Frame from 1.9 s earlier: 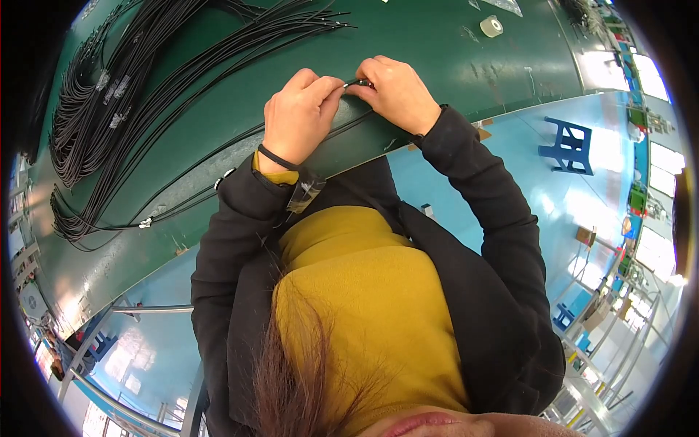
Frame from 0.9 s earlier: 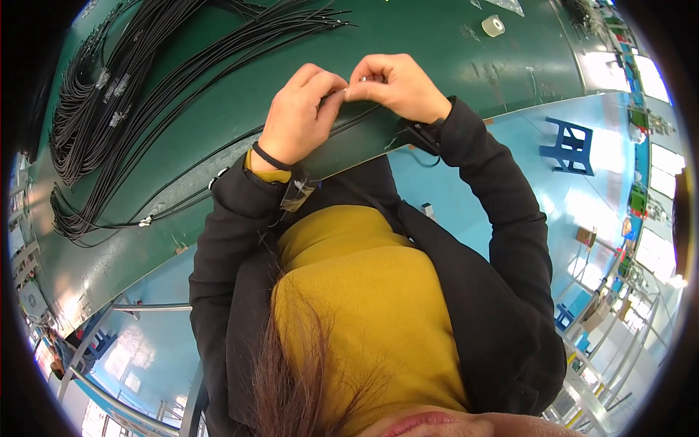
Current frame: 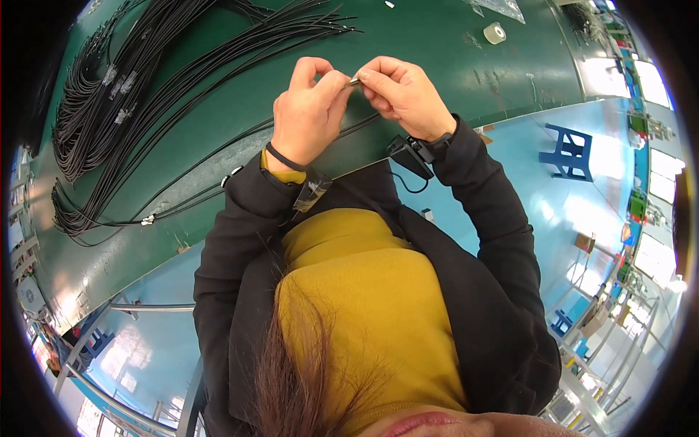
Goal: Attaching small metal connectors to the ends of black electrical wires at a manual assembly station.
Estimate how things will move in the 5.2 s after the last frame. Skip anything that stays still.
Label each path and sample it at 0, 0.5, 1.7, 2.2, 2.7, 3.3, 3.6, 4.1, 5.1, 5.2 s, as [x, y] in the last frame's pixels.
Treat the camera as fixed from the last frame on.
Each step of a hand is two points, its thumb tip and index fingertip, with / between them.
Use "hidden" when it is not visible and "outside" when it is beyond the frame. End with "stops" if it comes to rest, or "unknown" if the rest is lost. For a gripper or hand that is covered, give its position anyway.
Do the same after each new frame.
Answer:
black wire: [218, 150] [184, 173] [309, 145] [309, 145] [309, 145] [309, 145] [309, 145] hidden hidden hidden
black wire: hidden hidden [226, 123] [214, 95] [224, 134] [231, 143] [235, 140] [237, 143] [233, 149] [232, 151]
handful of small metal connectors: hidden hidden [409, 74] [401, 80] [392, 78] [385, 81] [381, 83] [374, 87] hidden hidden
left hand: [350, 92]/[346, 83] [296, 106]/[292, 105] [212, 138]/[215, 128] [301, 65]/[294, 53] [324, 69]/[329, 55] [337, 75]/[343, 68] [337, 80]/[343, 72] [347, 76]/[350, 68] [342, 82]/[343, 77] [339, 83]/[340, 79]
right hand: [360, 79]/[357, 87] [373, 68]/[373, 72] [406, 52]/[391, 56] [392, 51]/[378, 57] [381, 47]/[377, 57] [363, 55]/[364, 61] [361, 54]/[366, 64] [365, 56]/[355, 67] [354, 62]/[358, 79] [357, 60]/[361, 76]

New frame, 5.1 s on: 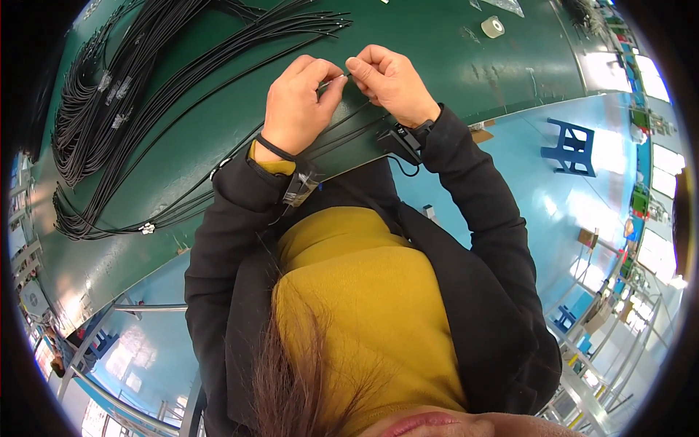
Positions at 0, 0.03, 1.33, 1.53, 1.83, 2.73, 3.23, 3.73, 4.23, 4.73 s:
black wire: [229, 151] [228, 152] [278, 155] [278, 155] [278, 155] hidden hidden hidden hidden hidden
black wire: [202, 99] [202, 99] [198, 110] [204, 117] [219, 108] [224, 125] [225, 132] [225, 133] [224, 133] [211, 137]
handful of small metal connectors: hidden hidden [386, 72] [389, 74] [395, 83] [389, 87] [385, 89] [387, 88] hidden hidden
left hand: [336, 80]/[337, 75] [333, 81]/[334, 76] [280, 65]/[278, 58] [277, 86]/[275, 83] [319, 81]/[318, 74] [339, 87]/[341, 80] [344, 84]/[344, 77] [345, 85]/[346, 78] [347, 87]/[348, 83] [351, 85]/[344, 84]
right hand: [347, 60]/[353, 76] [350, 57]/[355, 74] [379, 51]/[368, 52] [383, 51]/[373, 54] [382, 53]/[372, 56] [359, 71]/[355, 74] [374, 60]/[362, 67] [376, 58]/[367, 65] [364, 60]/[362, 78] [355, 70]/[360, 81]

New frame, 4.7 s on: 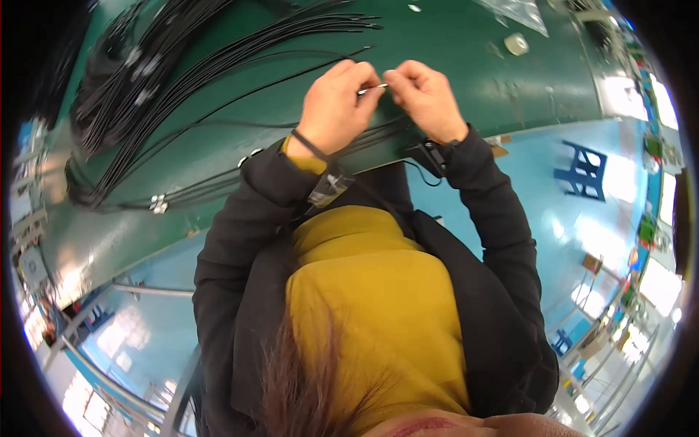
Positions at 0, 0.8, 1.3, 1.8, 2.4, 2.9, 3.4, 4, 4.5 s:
black wire: [235, 125] [252, 155] [313, 143] hidden hidden hidden hidden hidden hidden
black wire: [235, 99] [235, 99] [239, 100] [241, 111] [236, 120] [234, 124] [235, 132] [223, 137] [237, 133]
handful of small metal connectors: hidden hidden [398, 76] [397, 88] [405, 101] [404, 101] [398, 103] [398, 89] [398, 78]
left hand: [379, 88]/[371, 86] [155, 196]/[153, 192] [328, 63]/[329, 52] [351, 82]/[356, 75] [354, 94]/[360, 91] [356, 99]/[363, 96] [359, 97]/[364, 94] [352, 83]/[356, 81] [361, 81]/[361, 77]
right hand: [384, 74]/[386, 85] [402, 104]/[411, 106] [402, 66]/[393, 58] [397, 77]/[388, 64] [399, 101]/[380, 80] [399, 103]/[380, 82] [392, 87]/[376, 77] [360, 77]/[360, 85] [402, 72]/[394, 69]

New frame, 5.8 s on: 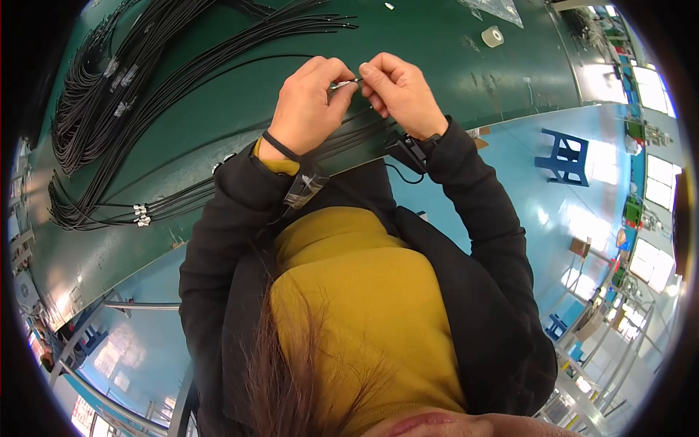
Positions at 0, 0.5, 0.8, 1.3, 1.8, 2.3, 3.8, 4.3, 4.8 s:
black wire: [218, 140] [197, 157] [232, 169] hidden hidden hidden hidden hidden hidden
black wire: [216, 75] [216, 75] [216, 75] [216, 75] [180, 103] [201, 118] [223, 111] stops
handful of small metal connectors: hidden hidden hidden hidden outside [413, 1] [388, 76] [380, 77] [391, 77]
left hand: [348, 86]/[343, 81] [149, 185]/[146, 180] [148, 180]/[147, 172] [279, 74]/[282, 69] [306, 79]/[307, 75] [303, 72]/[311, 57] [319, 75]/[326, 64] [339, 74]/[344, 64] [339, 78]/[342, 72]
right hand: [364, 64]/[364, 83] [383, 77]/[391, 81] [386, 100]/[395, 99] outside outside outside [367, 76]/[360, 74] [359, 81]/[354, 78] [366, 72]/[359, 73]

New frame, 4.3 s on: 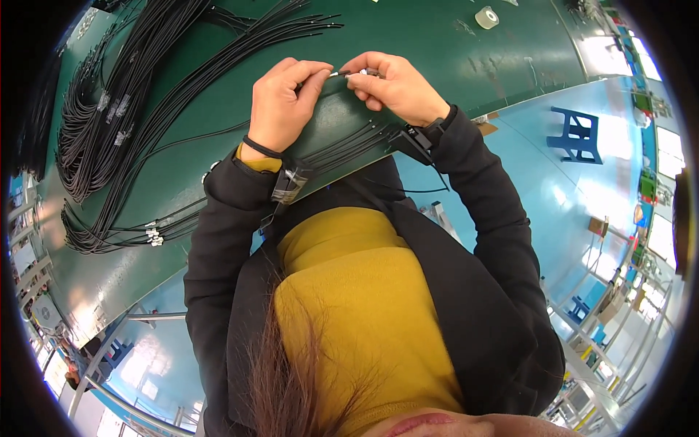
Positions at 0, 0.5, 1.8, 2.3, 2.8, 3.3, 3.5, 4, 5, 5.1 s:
black wire: [216, 132] [218, 130] [172, 160] [224, 167] [243, 167] hidden hidden hidden hidden hidden
black wire: hidden hidden hidden [183, 136] [173, 155] [206, 147] [209, 147] [212, 146] [219, 148] [219, 148]
handful of small metal connectors: [369, 73] [381, 73] hidden hidden [412, 84] [378, 70] [376, 73] [382, 84] [388, 75] [389, 74]
left hand: [326, 76]/[329, 66] [326, 81]/[328, 74] [233, 130]/[232, 129] [146, 218]/[146, 214] [232, 96]/[227, 83] [318, 67]/[316, 59] [321, 81]/[323, 73] [321, 85]/[325, 78] [331, 83]/[329, 76] [332, 83]/[329, 76]
right hand: [348, 81]/[342, 78] [353, 71]/[347, 72] [369, 61]/[367, 66] [381, 95]/[385, 94] [397, 74]/[388, 77] [373, 52]/[359, 54] [370, 53]/[355, 57] [366, 66]/[355, 71] [365, 72]/[359, 66] [365, 73]/[362, 68]

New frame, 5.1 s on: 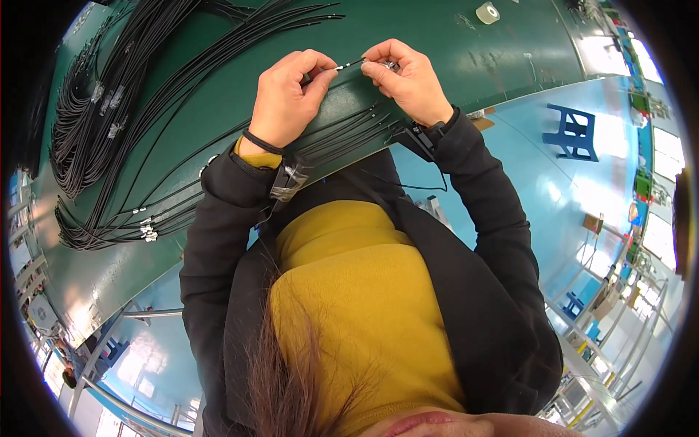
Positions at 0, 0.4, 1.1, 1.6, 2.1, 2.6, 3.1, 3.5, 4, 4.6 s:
black wire: [215, 140] [217, 139] [216, 142] [195, 149] [192, 167] [249, 158] hidden hidden hidden hidden
black wire: hidden hidden hidden [163, 133] [163, 133] [171, 135] [196, 151] [218, 140] [216, 145] [219, 147]
handful of small metal connectors: [390, 67] [388, 70] [372, 82] [381, 79] [389, 77] [396, 75] [387, 70] [381, 74] [373, 80] [379, 85]
left hand: [332, 74]/[330, 67] [332, 77]/[333, 71] [347, 71]/[348, 56] [314, 86]/[312, 84] [143, 204]/[141, 199] [225, 76]/[222, 64] [316, 58]/[314, 46] [336, 72]/[338, 65] [341, 72]/[337, 65] [339, 81]/[337, 76]
right hand: [366, 65]/[362, 59] [369, 68]/[370, 61] [361, 55]/[350, 60] [365, 63]/[364, 66] [378, 75]/[381, 78] [388, 60]/[377, 58] [378, 52]/[366, 52] [362, 59]/[355, 58] [357, 62]/[345, 67] [362, 51]/[360, 66]

